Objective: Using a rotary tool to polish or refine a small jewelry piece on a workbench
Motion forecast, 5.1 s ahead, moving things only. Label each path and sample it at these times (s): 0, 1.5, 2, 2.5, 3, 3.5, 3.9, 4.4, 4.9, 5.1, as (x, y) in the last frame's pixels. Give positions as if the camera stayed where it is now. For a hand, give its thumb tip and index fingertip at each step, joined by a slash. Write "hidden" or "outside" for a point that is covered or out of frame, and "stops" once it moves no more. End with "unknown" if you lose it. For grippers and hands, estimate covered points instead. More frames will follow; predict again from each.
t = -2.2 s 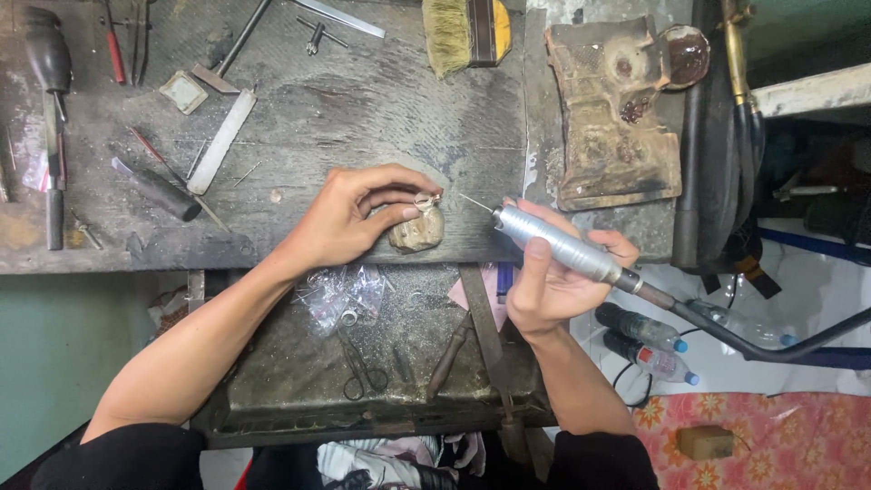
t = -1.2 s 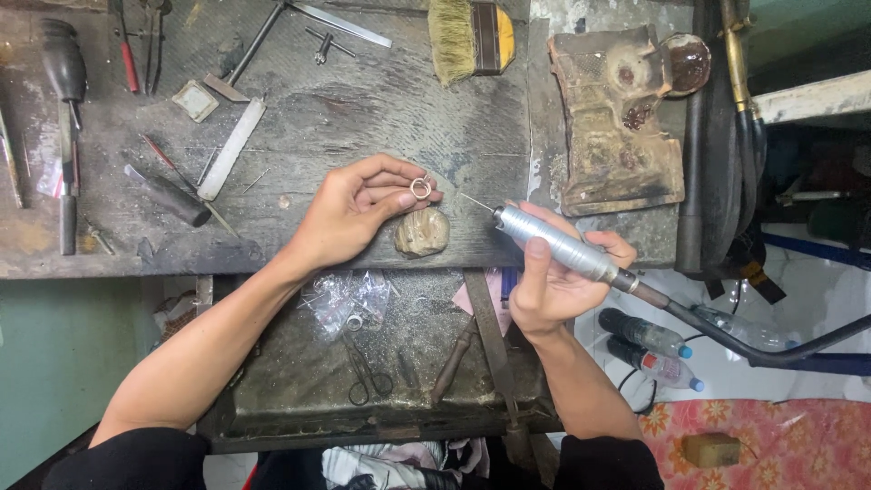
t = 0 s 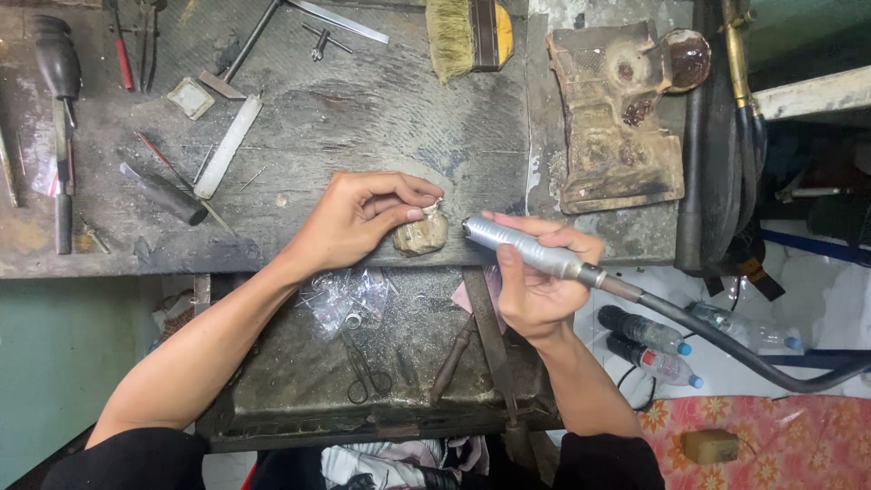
silver rotary tool handpiece: (525, 248) (517, 249) (549, 269) (546, 256) (547, 249) (542, 245) (543, 244) (544, 243) (542, 243) (532, 244)
left hand: (421, 214)/(432, 209) (426, 216)/(429, 214) (423, 212)/(433, 207) (418, 210)/(427, 179) (418, 212)/(425, 180) (417, 211)/(424, 179) (419, 211)/(425, 184) (420, 210)/(426, 189) (421, 211)/(429, 189) (421, 207)/(434, 178)
right hand: (499, 240)/(541, 243) (474, 241)/(505, 229) (511, 253)/(546, 243) (515, 243)/(559, 247) (522, 238)/(566, 241) (518, 235)/(563, 239) (517, 234)/(563, 240) (521, 231)/(566, 237) (516, 233)/(564, 239) (506, 236)/(556, 240)

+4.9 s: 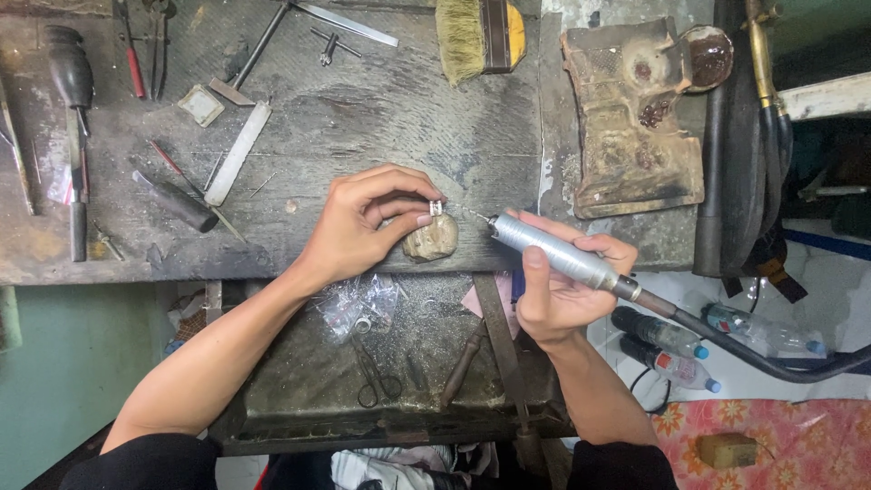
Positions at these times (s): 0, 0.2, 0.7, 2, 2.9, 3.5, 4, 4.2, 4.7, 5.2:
silver rotary tool handpiece: (555, 252) (544, 253) (540, 255) (563, 267) (548, 262) (536, 261) (523, 262) (523, 262) (518, 266) (555, 281)
left hand: (430, 218)/(438, 196) (430, 213)/(444, 185) (434, 222)/(444, 216) (433, 219)/(448, 210) (431, 218)/(440, 195) (437, 218)/(441, 218) (438, 221)/(435, 227) (438, 219)/(435, 225) (437, 219)/(434, 227) (432, 219)/(435, 217)
right hand: (528, 241)/(577, 248) (517, 245)/(570, 249) (514, 247)/(570, 253) (531, 259)/(589, 262) (518, 253)/(574, 258) (506, 250)/(559, 255) (475, 250)/(524, 245) (474, 250)/(517, 244) (467, 251)/(504, 242) (508, 259)/(549, 259)

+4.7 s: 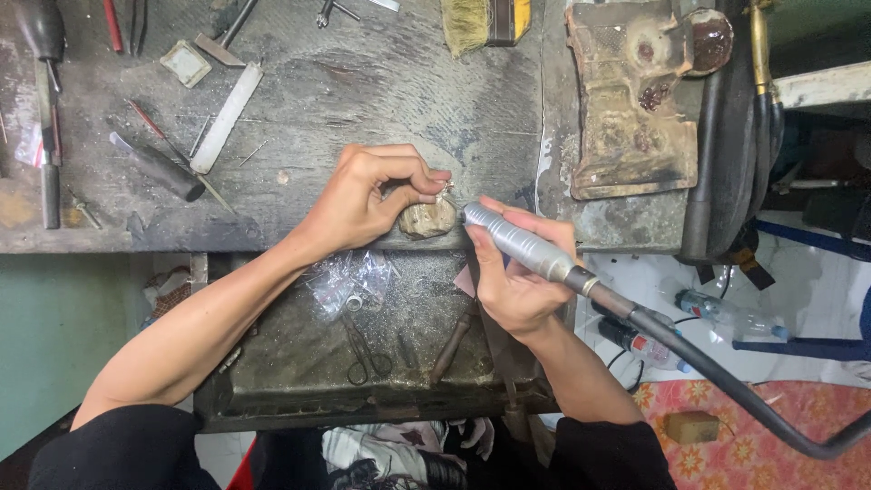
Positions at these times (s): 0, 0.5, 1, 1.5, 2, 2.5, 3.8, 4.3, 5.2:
small silver ring: (442, 192) (445, 189) (433, 171) (425, 162) (427, 162) (429, 166) (425, 169) (428, 171) (434, 186)
silver rotary tool handpiece: (520, 242) (557, 258) (561, 247) (559, 245) (560, 239) (563, 236) (561, 233) stops
left hand: (439, 193)/(436, 201) (434, 193)/(437, 191) (425, 179)/(441, 159) (418, 166)/(432, 151) (415, 163)/(436, 150) (421, 171)/(438, 155) (430, 191)/(435, 154) (431, 194)/(439, 154) (437, 204)/(454, 174)
right hand: (469, 226)/(507, 218) (510, 234)/(551, 236) (524, 223)/(556, 226) (526, 222)/(559, 226) (533, 222)/(593, 230) (536, 222)/(595, 224) (539, 220)/(595, 224) (538, 220)/(594, 222) (530, 217)/(590, 215)

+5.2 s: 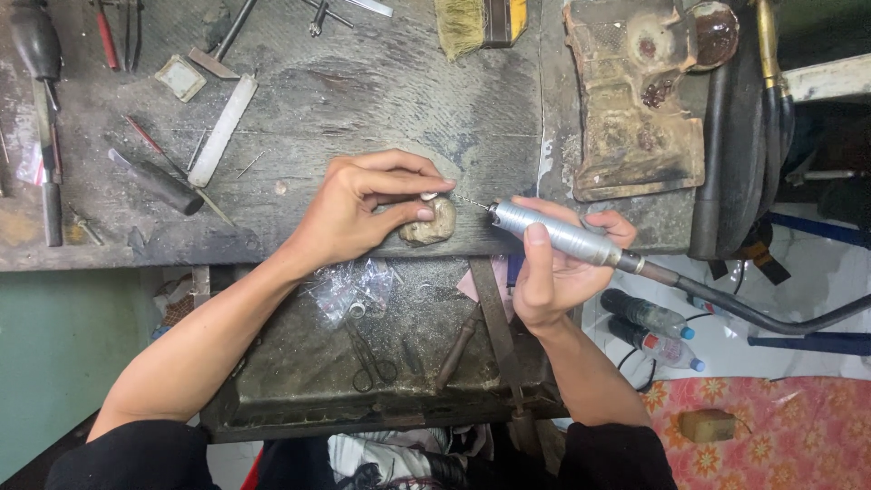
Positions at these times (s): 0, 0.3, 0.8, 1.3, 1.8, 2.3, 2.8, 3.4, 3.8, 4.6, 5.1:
silver rotary tool handpiece: (558, 234) (557, 234) (554, 233) (536, 246) (530, 250) (523, 242) (524, 239) (526, 240) (525, 242) (549, 255) (536, 252)
left hand: (435, 212)/(451, 182) (433, 210)/(446, 163) (435, 209)/(442, 179) (429, 207)/(438, 196) (431, 207)/(437, 203) (430, 206)/(436, 206) (431, 203)/(434, 205) (432, 202)/(434, 205) (430, 203)/(433, 206) (428, 202)/(438, 201) (433, 203)/(439, 201)
right hand: (530, 224)/(592, 220) (526, 223)/(589, 222) (525, 223)/(587, 219) (508, 239)/(554, 237) (501, 244)/(553, 244) (487, 231)/(537, 228) (479, 227)/(525, 223) (473, 226)/(514, 221) (474, 226)/(514, 222) (518, 246)/(588, 249) (502, 245)/(552, 247)

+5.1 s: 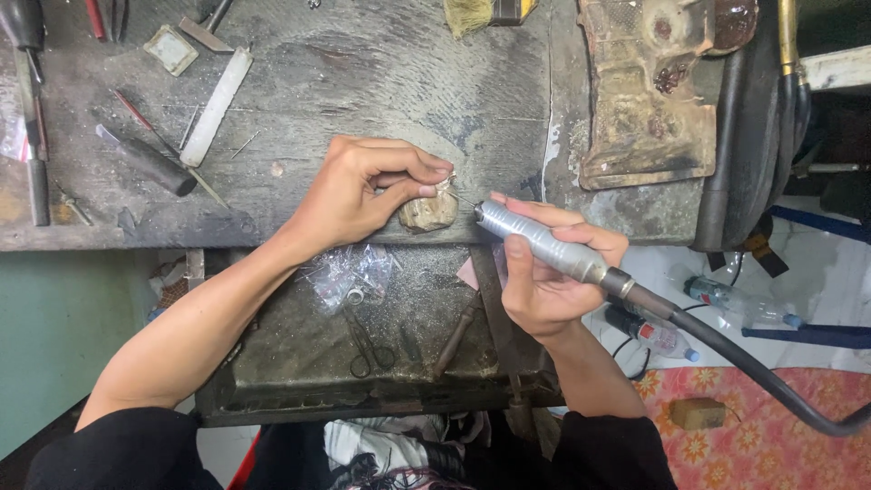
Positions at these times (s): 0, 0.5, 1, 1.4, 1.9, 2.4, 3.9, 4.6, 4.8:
small silver ring: (444, 182) (443, 183) (445, 183) (445, 185) (443, 183) (439, 176) (428, 158) (433, 166) (434, 172)
silver rotary tool handpiece: (542, 241) (529, 234) (530, 232) (527, 236) (558, 264) (560, 247) (560, 236) stops
left hand: (436, 188)/(442, 186) (436, 188)/(438, 190) (435, 190)/(437, 193) (435, 190)/(437, 193) (434, 190)/(443, 186) (433, 188)/(450, 153) (422, 161)/(437, 149) (430, 183)/(435, 152) (435, 191)/(439, 157)
right hand: (507, 233)/(559, 236) (494, 224)/(532, 214) (485, 223)/(522, 206) (478, 222)/(537, 206) (507, 236)/(548, 229) (523, 226)/(548, 222) (530, 219)/(559, 219) stops

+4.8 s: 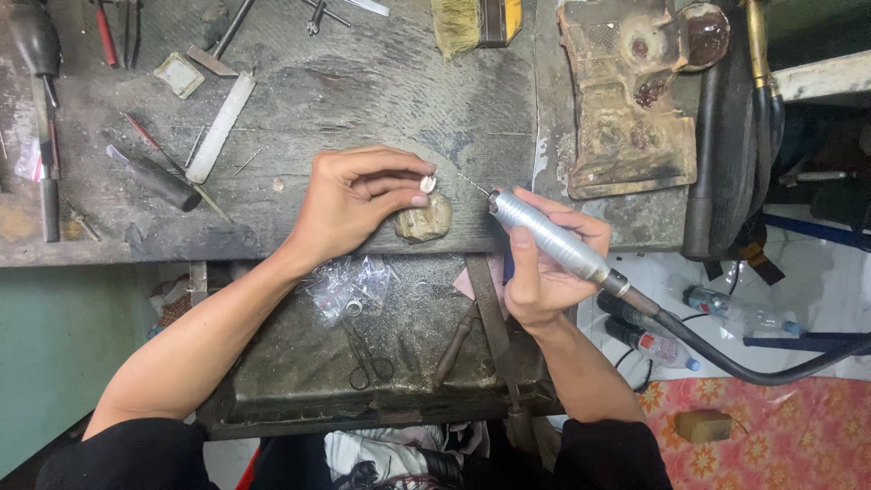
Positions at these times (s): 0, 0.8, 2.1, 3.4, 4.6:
silver rotary tool handpiece: (550, 237) (549, 234) (567, 225) (522, 246) (522, 249)
left hand: (429, 202)/(432, 169) (431, 205)/(434, 173) (430, 203)/(439, 190) (429, 199)/(435, 197) (428, 199)/(436, 197)
right hand: (519, 222)/(552, 221) (518, 218)/(553, 218) (548, 214)/(607, 207) (497, 241)/(538, 234) (497, 240)/(533, 236)

